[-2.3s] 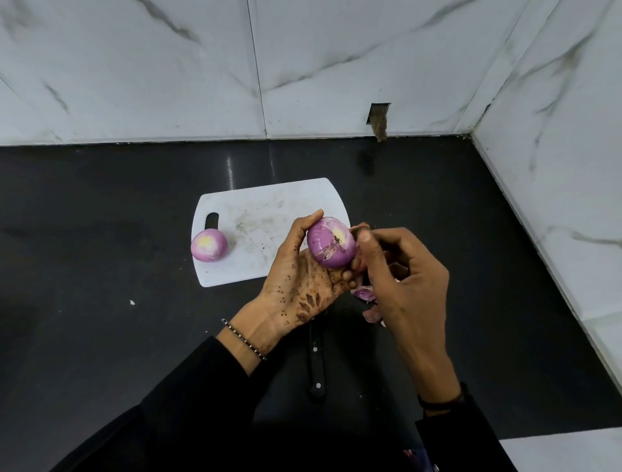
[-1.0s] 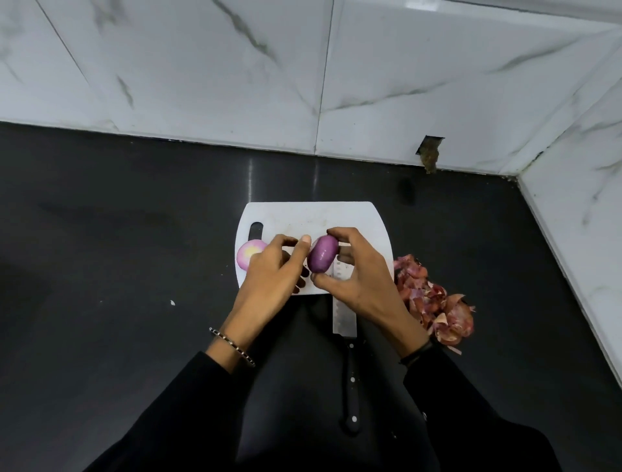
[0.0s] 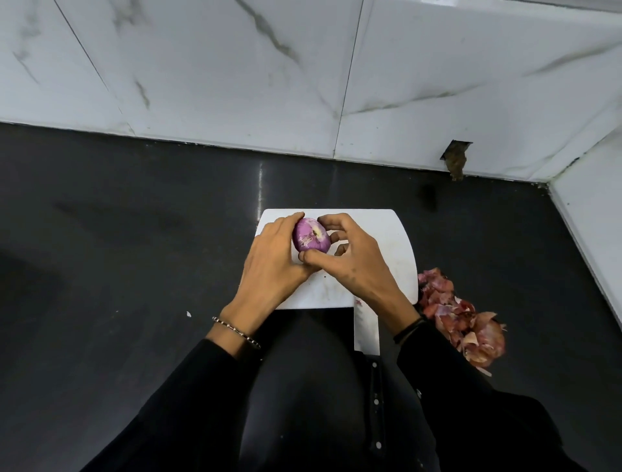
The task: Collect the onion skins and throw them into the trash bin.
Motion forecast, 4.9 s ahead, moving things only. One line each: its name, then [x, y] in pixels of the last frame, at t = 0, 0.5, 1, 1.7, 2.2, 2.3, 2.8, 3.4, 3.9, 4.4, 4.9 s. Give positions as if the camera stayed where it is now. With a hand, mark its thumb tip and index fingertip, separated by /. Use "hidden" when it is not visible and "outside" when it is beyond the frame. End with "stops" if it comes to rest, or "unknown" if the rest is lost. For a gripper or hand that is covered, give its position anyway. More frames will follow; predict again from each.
dark purple peeled onion: [311, 236] [302, 241] [305, 248] [282, 234] [283, 234] [286, 235] [305, 248] [310, 254] stops
black-handled kitchen knife: [370, 357] [370, 357] [370, 357] [355, 334] [337, 327] [360, 334] [393, 350] [354, 292] [354, 290] [347, 236] [344, 240]
left hand: [324, 257]/[303, 214] [324, 259]/[294, 223] [328, 268]/[300, 228] [308, 252]/[271, 212] [307, 252]/[271, 212] [311, 253]/[275, 212] [330, 266]/[298, 230] [331, 267]/[300, 239] [328, 256]/[299, 230] [327, 255]/[299, 228] [318, 250]/[305, 234]
right hand: [301, 252]/[319, 219] [353, 331]/[383, 321] [374, 281]/[393, 286] [353, 301]/[363, 315] [336, 292]/[341, 306] [360, 297]/[367, 314] [395, 312]/[400, 325] [353, 258]/[358, 270] [358, 260]/[366, 261] [345, 255]/[347, 237] [354, 257]/[347, 255]

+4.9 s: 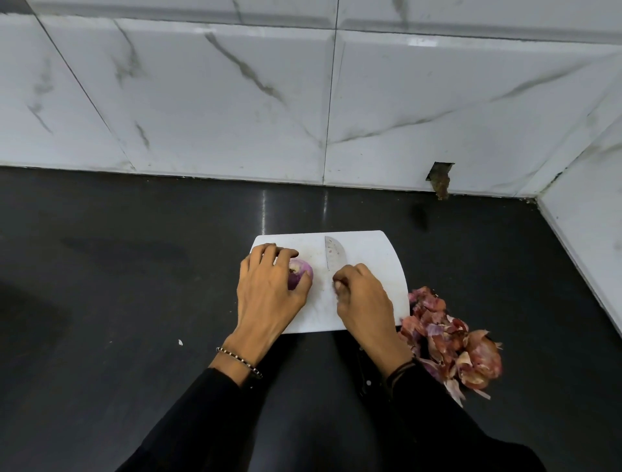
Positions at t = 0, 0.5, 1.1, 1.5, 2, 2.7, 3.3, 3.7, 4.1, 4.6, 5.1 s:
pile of onion skins: [448, 344] [448, 344] [448, 344] [448, 344] [438, 361] [457, 358] [461, 356] [464, 349] [458, 338] [480, 357] [563, 445]
left hand: [304, 273]/[293, 258] [363, 308]/[362, 301] [380, 323]/[378, 312] [378, 319]/[375, 308] [390, 316]/[395, 297] [451, 327]/[445, 301] [466, 333]/[460, 318] [475, 341]/[478, 335] [475, 334]/[483, 333] [496, 372]/[510, 358] outside
right hand: [342, 279]/[336, 276] [381, 306]/[388, 293] [396, 343]/[399, 333] [410, 334]/[413, 334] [444, 309]/[436, 298] [504, 351]/[483, 330] [462, 385]/[504, 344] [476, 359]/[482, 337] [472, 352]/[469, 338] [514, 392]/[494, 370] outside

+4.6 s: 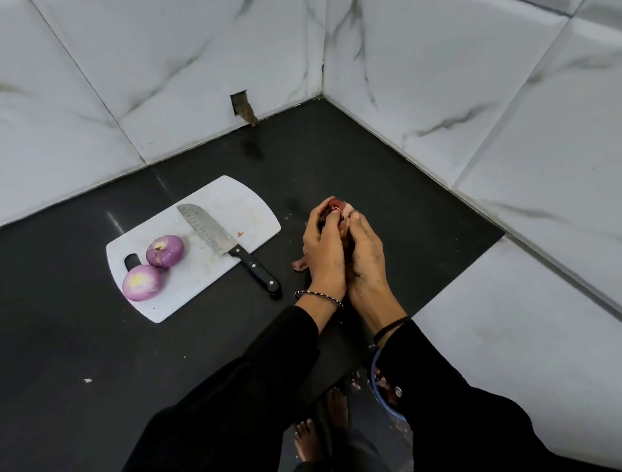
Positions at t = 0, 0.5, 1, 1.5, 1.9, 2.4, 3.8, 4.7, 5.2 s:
pile of onion skins: [339, 219] [413, 238] [514, 311] [470, 368] [439, 369] [431, 373] hidden hidden hidden
small onion skin scraps: [300, 264] [300, 264] [300, 264] [300, 264] [300, 264] [300, 264] [300, 264] [300, 264] [339, 244]
left hand: [335, 213]/[338, 200] [407, 236]/[415, 224] [515, 308]/[525, 300] [467, 364]/[472, 359] [441, 362]/[444, 363] [433, 357]/[441, 364] [487, 332]/[491, 329] [285, 267]/[290, 241] [265, 240]/[268, 221]
right hand: [349, 217]/[335, 213] [419, 244]/[407, 232] [522, 319]/[513, 304] [492, 356]/[465, 357] [448, 361]/[436, 355] [443, 360]/[433, 358] [496, 325]/[480, 326] [300, 294]/[286, 268] [285, 257]/[285, 225]

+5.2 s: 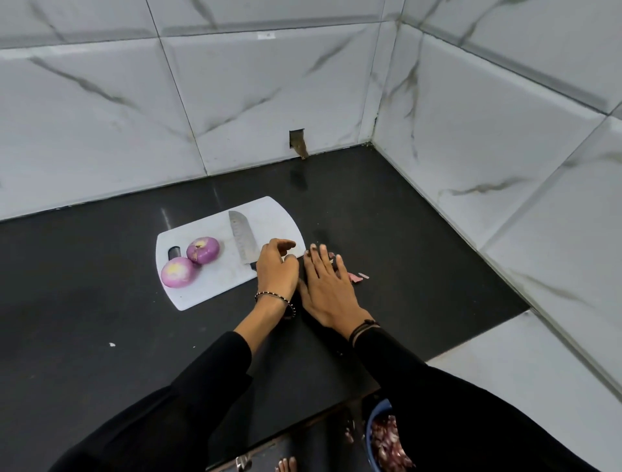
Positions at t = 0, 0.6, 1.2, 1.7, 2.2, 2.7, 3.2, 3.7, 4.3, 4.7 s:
small onion skin scraps: [354, 276] [363, 275] [355, 275] [341, 273] [344, 281] [347, 291] [345, 289] [343, 287] hidden hidden
left hand: [287, 257]/[293, 242] [286, 249]/[294, 235] [289, 254]/[298, 239] [293, 257]/[303, 245] [302, 263]/[312, 252] [300, 265]/[312, 256] [303, 271]/[314, 264] [300, 272]/[312, 264] [302, 276]/[314, 269] [309, 292]/[322, 284]
right hand: [300, 276]/[308, 249] [305, 277]/[332, 255] [297, 263]/[308, 240] [320, 268]/[357, 247] [325, 313]/[334, 271] [326, 340]/[326, 305] [313, 294]/[339, 267] [326, 299]/[356, 269] [341, 303]/[338, 297] [342, 302]/[340, 304]

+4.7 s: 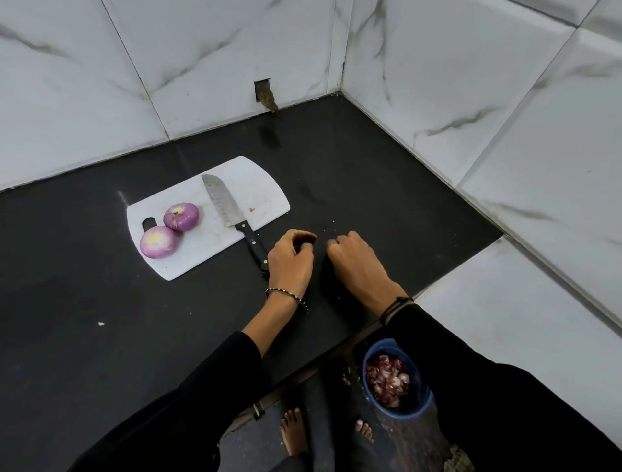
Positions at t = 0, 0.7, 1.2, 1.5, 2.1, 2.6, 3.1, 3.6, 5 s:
small onion skin scraps: hidden [441, 291] [452, 363] [445, 376] [436, 369] [433, 366] hidden hidden hidden
left hand: [302, 245]/[314, 235] [411, 292]/[424, 286] [425, 361]/[429, 351] [418, 377]/[412, 367] [417, 378]/[410, 367] [421, 377]/[425, 368] [440, 360]/[447, 355] [411, 291]/[419, 283] [274, 247]/[281, 236]
right hand: [336, 251]/[334, 253] [439, 291]/[439, 284] [448, 362]/[450, 358] [443, 378]/[442, 378] [440, 376]/[436, 374] [440, 376]/[435, 368] [453, 363]/[453, 358] [425, 299]/[429, 298] [299, 252]/[313, 222]

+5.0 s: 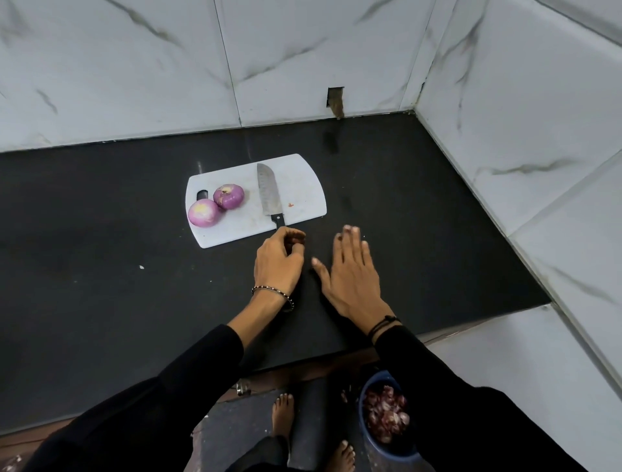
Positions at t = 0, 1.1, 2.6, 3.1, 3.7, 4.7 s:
left hand: [297, 244]/[306, 236] [314, 236]/[323, 228] [325, 240]/[335, 234] [317, 243]/[327, 237] [311, 240]/[320, 234] [317, 249]/[325, 242]
right hand: [317, 256]/[343, 231] [322, 330]/[315, 291] [334, 274]/[364, 242] [355, 289]/[366, 252] [345, 269]/[358, 248] [355, 254]/[359, 258]

